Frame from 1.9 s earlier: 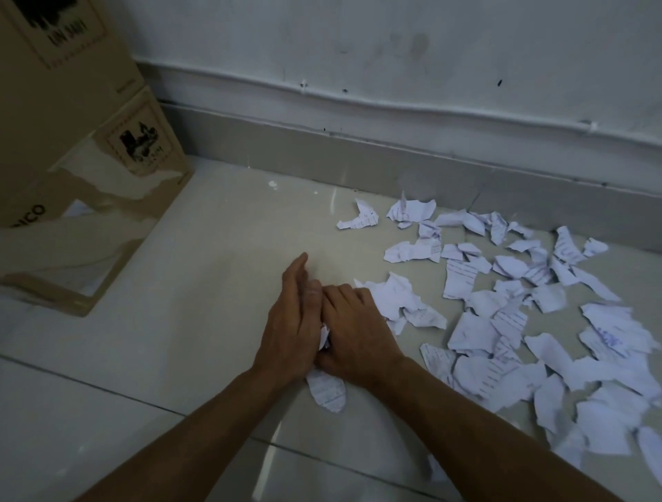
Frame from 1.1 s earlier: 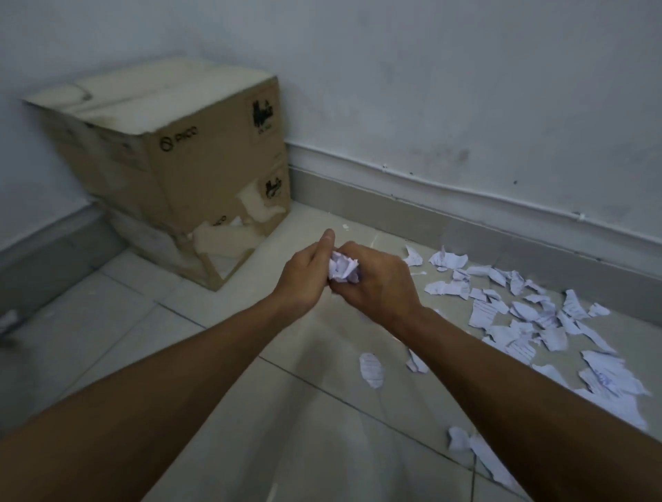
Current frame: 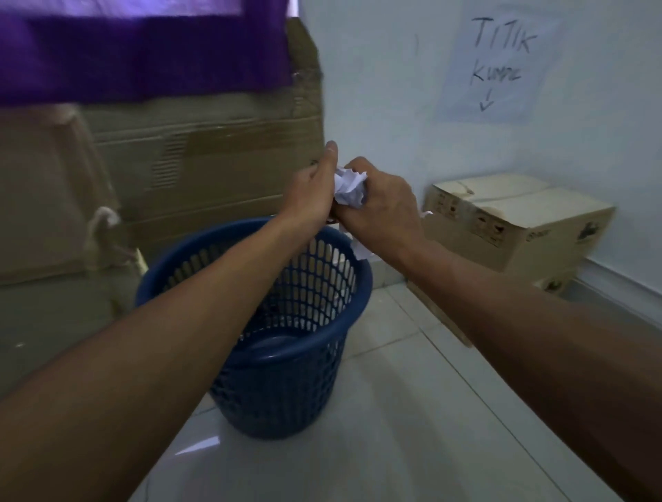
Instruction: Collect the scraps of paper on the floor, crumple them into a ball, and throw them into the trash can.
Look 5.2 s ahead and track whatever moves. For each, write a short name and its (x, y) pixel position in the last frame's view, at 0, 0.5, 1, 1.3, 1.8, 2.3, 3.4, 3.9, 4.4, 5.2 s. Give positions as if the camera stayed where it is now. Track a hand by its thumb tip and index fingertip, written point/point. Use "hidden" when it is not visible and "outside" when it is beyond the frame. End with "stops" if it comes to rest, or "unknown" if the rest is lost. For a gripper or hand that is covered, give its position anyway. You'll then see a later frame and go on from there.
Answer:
bunch of white paper scraps: (350, 187) (294, 286) (301, 364) stops
left hand: (331, 141)/(351, 175) (264, 168)/(276, 188) (333, 192)/(344, 203) (414, 213)/(421, 218) (577, 322)/(590, 328) outside outside outside outside outside
right hand: (330, 191)/(346, 186) (257, 245)/(278, 224) (344, 208)/(340, 221) (442, 225)/(439, 239) (637, 323)/(628, 335) outside outside outside outside outside

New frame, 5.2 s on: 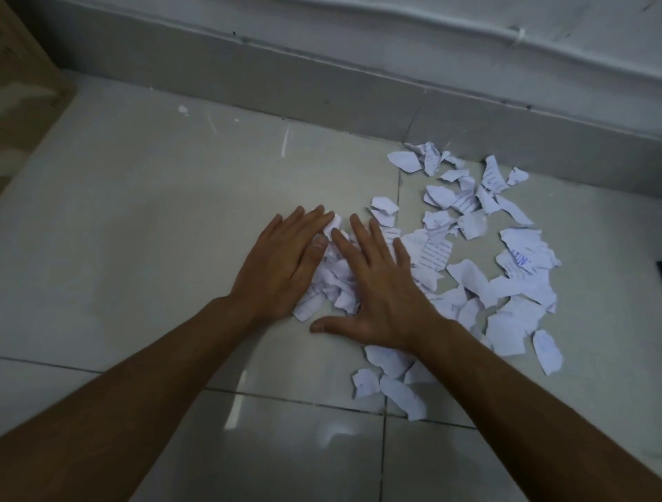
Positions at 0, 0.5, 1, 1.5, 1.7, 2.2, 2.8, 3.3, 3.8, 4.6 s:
bunch of white paper scraps: (331, 277) (320, 273) (312, 247) (308, 275) (306, 277) (295, 234) outside hidden hidden hidden
left hand: (316, 239)/(328, 213) (317, 236)/(323, 218) (306, 225)/(291, 189) (301, 231)/(296, 188) (295, 229)/(303, 202) (233, 220)/(257, 211) outside unknown
right hand: (312, 322)/(335, 227) (287, 306)/(318, 217) (288, 273)/(308, 223) (286, 284)/(294, 249) (291, 277)/(299, 263) (277, 234)/(286, 232) outside unknown

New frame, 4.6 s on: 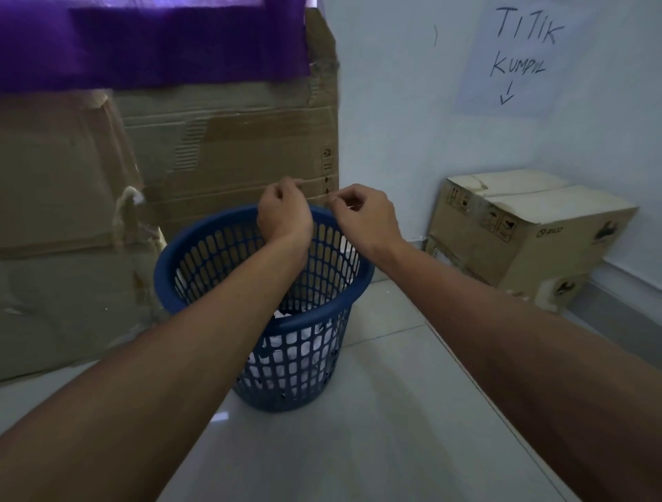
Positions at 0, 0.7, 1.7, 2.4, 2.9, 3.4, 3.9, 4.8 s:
left hand: (286, 184)/(304, 181) (452, 245)/(460, 246) (637, 474)/(651, 487) outside outside outside outside outside
right hand: (332, 197)/(328, 201) (483, 228)/(474, 239) outside outside outside outside outside outside

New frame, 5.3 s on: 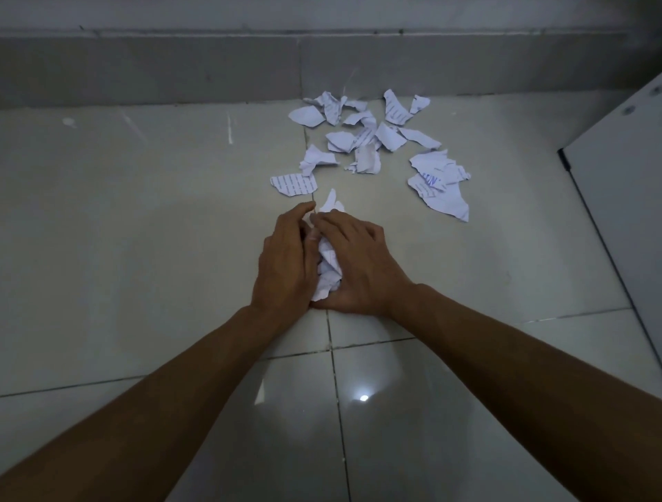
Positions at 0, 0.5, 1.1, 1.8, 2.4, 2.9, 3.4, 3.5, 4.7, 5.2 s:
bunch of white paper scraps: (327, 259) (321, 263) (301, 212) outside hidden hidden hidden hidden hidden hidden
left hand: (307, 223)/(299, 216) (295, 221)/(304, 208) (205, 197)/(237, 191) outside unknown
right hand: (305, 292)/(315, 218) (306, 270)/(315, 256) (289, 215)/(304, 234) outside unknown

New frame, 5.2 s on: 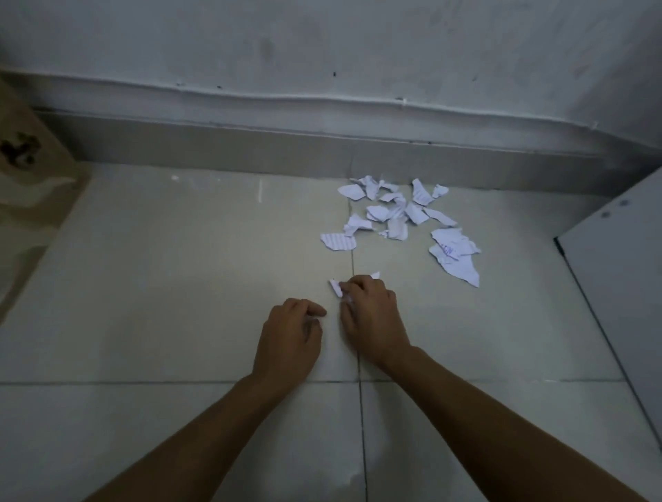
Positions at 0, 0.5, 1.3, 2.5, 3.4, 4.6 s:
bunch of white paper scraps: (401, 215) (391, 215) (389, 230) (386, 269) (385, 266) (367, 263)
left hand: (313, 323)/(323, 316) (353, 234)/(352, 228) (373, 217)/(363, 200) (376, 249)/(366, 226) (385, 254)/(392, 247) (352, 224)/(365, 228)
right hand: (349, 306)/(343, 291) (378, 190)/(377, 179) (388, 201)/(384, 201) (399, 221)/(401, 210) (358, 288)/(389, 239) (375, 257)/(369, 269)

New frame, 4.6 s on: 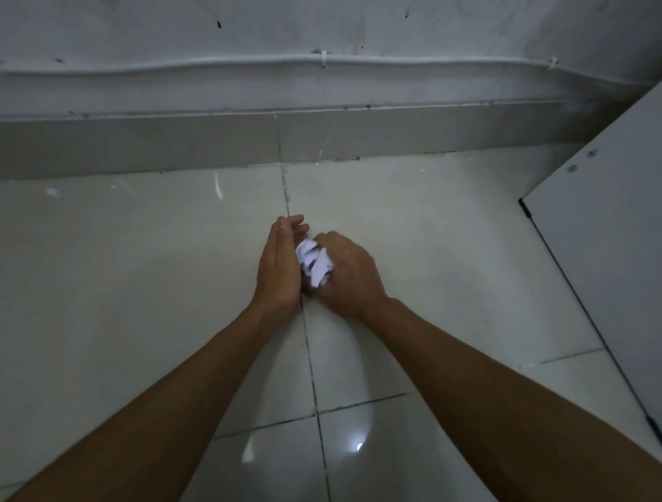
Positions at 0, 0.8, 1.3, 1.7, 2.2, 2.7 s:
bunch of white paper scraps: (314, 263) (266, 189) outside hidden hidden hidden
left hand: (282, 225)/(303, 224) (191, 163)/(270, 187) outside unknown
right hand: (318, 260)/(312, 276) (229, 215)/(231, 196) outside unknown

